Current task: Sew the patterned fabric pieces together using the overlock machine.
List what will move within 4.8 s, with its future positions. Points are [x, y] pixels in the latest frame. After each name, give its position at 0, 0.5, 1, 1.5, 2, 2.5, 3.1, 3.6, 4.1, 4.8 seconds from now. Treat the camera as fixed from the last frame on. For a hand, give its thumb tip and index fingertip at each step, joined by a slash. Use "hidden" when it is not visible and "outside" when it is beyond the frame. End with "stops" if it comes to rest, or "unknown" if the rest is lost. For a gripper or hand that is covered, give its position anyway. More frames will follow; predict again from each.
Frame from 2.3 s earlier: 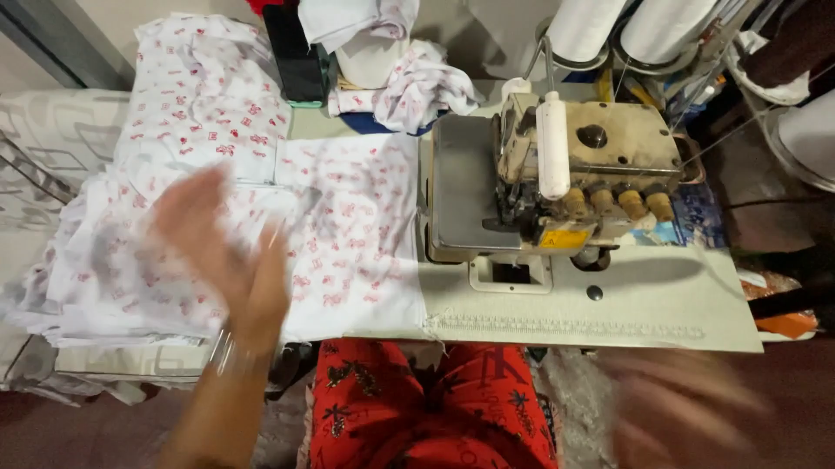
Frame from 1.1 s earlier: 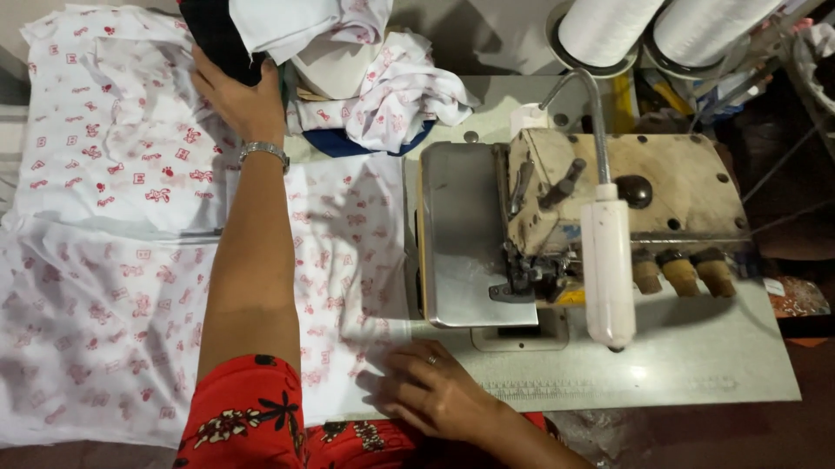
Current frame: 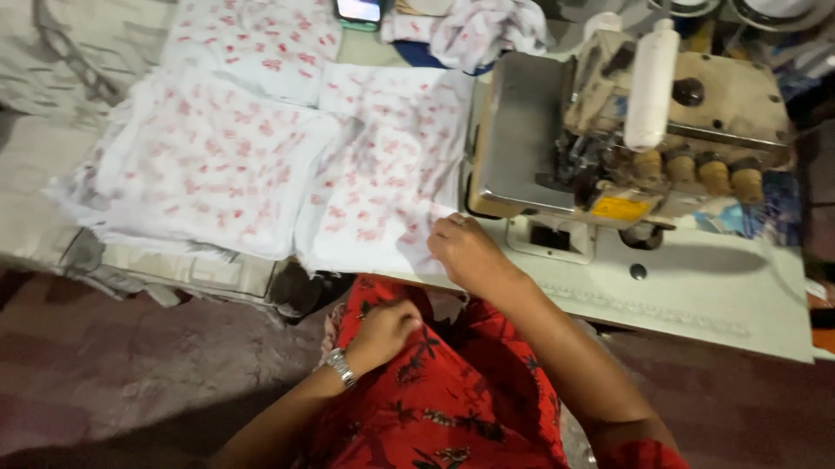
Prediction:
left hand: [419, 322]/[420, 321] [280, 239]/[260, 210] [255, 262]/[245, 250] [236, 264]/[242, 252] [205, 238]/[206, 229] [210, 230]/[207, 227] [209, 234]/[214, 230] [243, 236]/[231, 222] [305, 157]/[286, 121] [395, 270]/[402, 259]
right hand: [433, 248]/[439, 252] [299, 195]/[265, 177] [298, 188]/[289, 184] [310, 201]/[302, 197] [292, 220]/[281, 217] [299, 222]/[290, 217] [249, 202]/[245, 201] [316, 249]/[314, 234] [399, 258]/[405, 259] [411, 241]/[416, 247]

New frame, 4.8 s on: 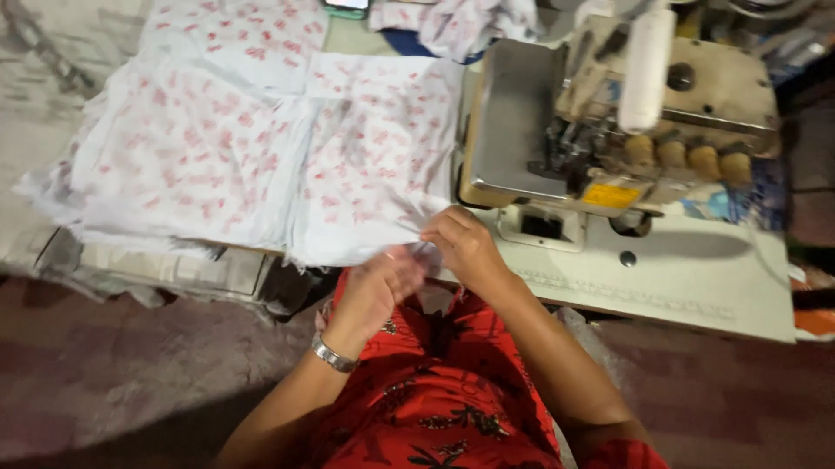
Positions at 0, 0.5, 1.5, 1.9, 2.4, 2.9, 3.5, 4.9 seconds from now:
white fabric piece with red print and cuff: [376, 180] [387, 184] [481, 210] [475, 205] [517, 219] [530, 211] [549, 203] [597, 257]
left hand: [402, 262]/[408, 251] [395, 219]/[386, 225] [561, 252]/[560, 251] [616, 274]/[574, 279] outside outside/[659, 18] [640, 154]/[619, 121] [613, 53]/[606, 84]
right hand: [419, 232]/[424, 238] [552, 319]/[553, 313] [676, 352]/[718, 345] [552, 300]/[595, 257] [604, 261]/[604, 243] [628, 266]/[612, 241] [666, 246]/[646, 210] [728, 396]/[722, 408]

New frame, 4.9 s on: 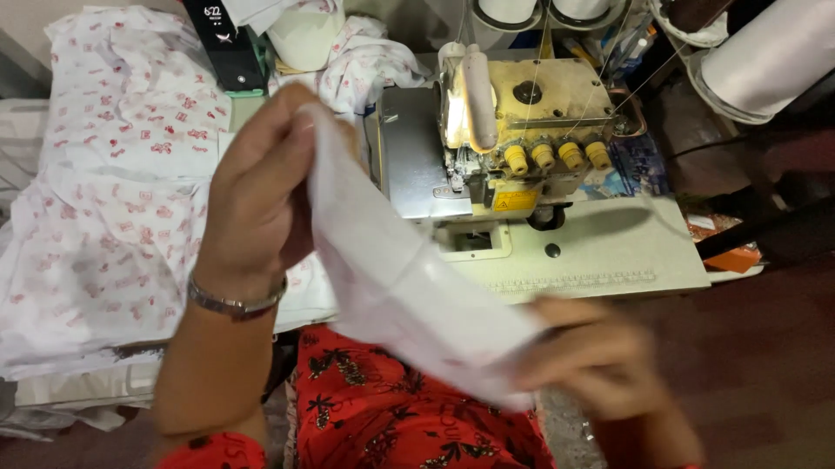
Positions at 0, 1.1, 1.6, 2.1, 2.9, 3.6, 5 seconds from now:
white fabric piece with red print and cuff: [391, 280] [403, 225] [403, 221] [380, 210] [405, 209] [409, 204] [409, 203]
left hand: [315, 128]/[330, 148] [442, 167]/[440, 148] [435, 151]/[439, 135] [439, 200]/[446, 183] [473, 203]/[458, 150] [469, 193]/[458, 141] [473, 191]/[456, 139]
right hand: [539, 366]/[522, 379] [468, 223]/[483, 189] [459, 222]/[485, 184] [474, 219]/[497, 184] [478, 211]/[512, 180] [473, 216]/[505, 185] [469, 218]/[490, 209]

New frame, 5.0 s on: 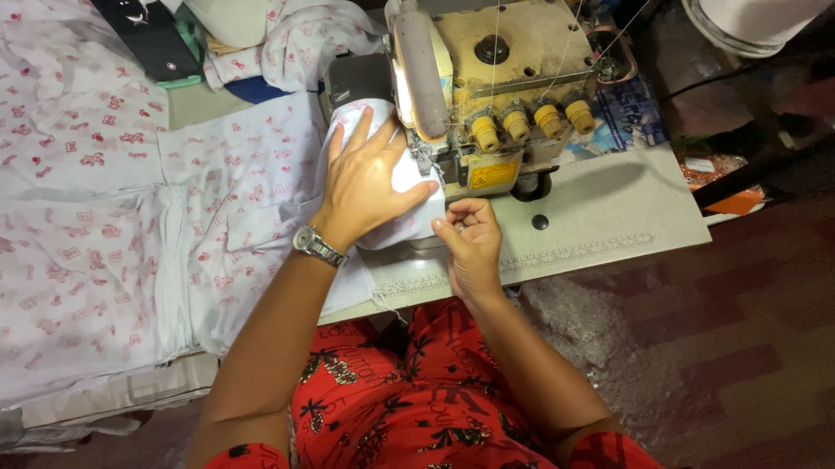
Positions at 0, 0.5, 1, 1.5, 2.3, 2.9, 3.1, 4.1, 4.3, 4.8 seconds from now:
white fabric piece with red print and cuff: [365, 208] [348, 199] [336, 207] [294, 226] [258, 250] [257, 243] [259, 244] [270, 240] [273, 244] [283, 236]
left hand: [435, 188]/[410, 127] [303, 167]/[307, 160] [262, 187]/[265, 187] [123, 237]/[130, 262] [113, 267]/[128, 254] [111, 240]/[111, 220] [114, 236]/[116, 218] [138, 244]/[146, 211] [144, 259]/[150, 232] [158, 267]/[153, 214]
right hand: [435, 217]/[457, 205] [432, 222]/[450, 214] [432, 226]/[440, 230] [424, 235]/[439, 241] [416, 252]/[415, 260] [409, 265]/[413, 265] [412, 262]/[415, 268] [419, 245]/[416, 248] [422, 239]/[422, 242] [422, 238]/[422, 246]

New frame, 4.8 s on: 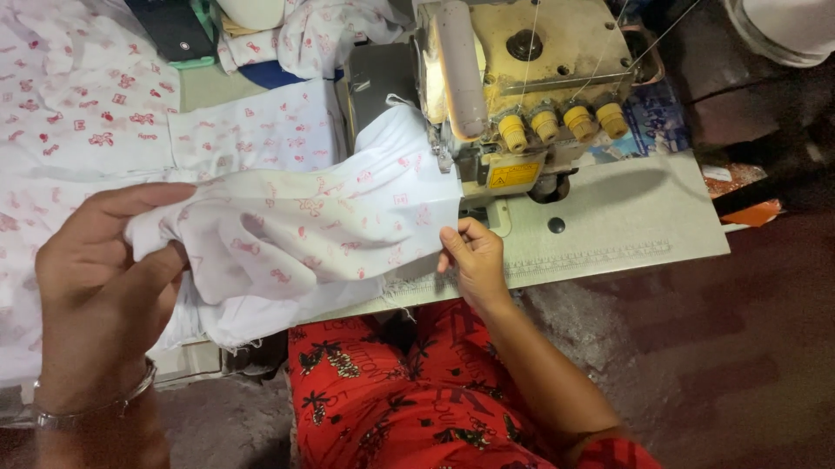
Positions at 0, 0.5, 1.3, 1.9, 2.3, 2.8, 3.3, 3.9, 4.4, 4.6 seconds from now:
white fabric piece with red print and cuff: [307, 224] [299, 218] [320, 228] [314, 238] [314, 241] [318, 243] [325, 244] [320, 239] [320, 230] [314, 231]
left hand: [185, 250]/[182, 196] [165, 214]/[185, 187] [197, 217]/[209, 196] [205, 200]/[212, 200] [220, 218]/[219, 208] [216, 235]/[215, 225] [229, 255]/[223, 230] [223, 284]/[219, 217] [230, 254]/[207, 224] [227, 249]/[205, 222]
right hand: [442, 232]/[441, 240] [442, 230]/[441, 236] [439, 228]/[442, 234] [438, 230]/[441, 232] [438, 232]/[442, 231] [443, 232]/[448, 235] [448, 219]/[457, 218] [445, 231]/[447, 219] [445, 234]/[445, 235] [442, 235]/[444, 238]

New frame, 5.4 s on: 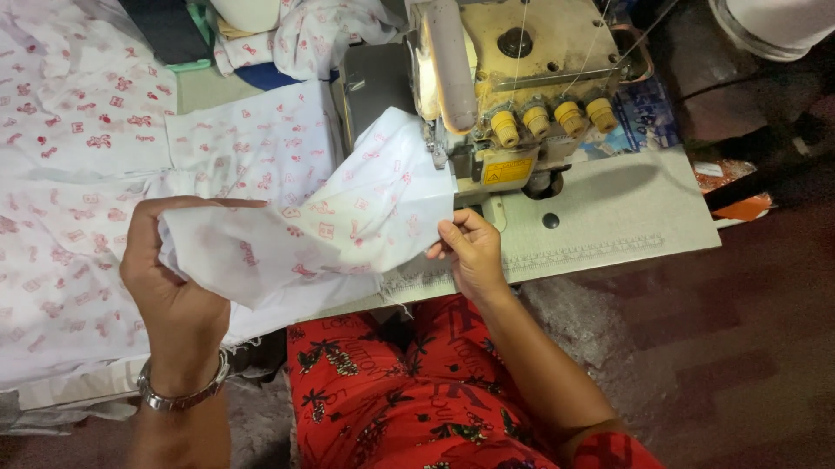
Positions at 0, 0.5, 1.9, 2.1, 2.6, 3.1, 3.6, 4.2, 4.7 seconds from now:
left hand: [241, 244]/[214, 212] [248, 241]/[224, 217] [250, 238]/[251, 227] [239, 242]/[247, 224] [239, 243]/[253, 220] [232, 246]/[244, 213] [218, 248]/[235, 216] [207, 255]/[227, 219] [215, 252]/[226, 214]
right hand: [440, 224]/[438, 225] [441, 223]/[442, 221] [442, 219]/[445, 216] [441, 220]/[446, 216] [443, 219]/[443, 217] [444, 217]/[442, 216] [444, 212]/[443, 208] [439, 212]/[449, 209] [405, 237]/[403, 198]

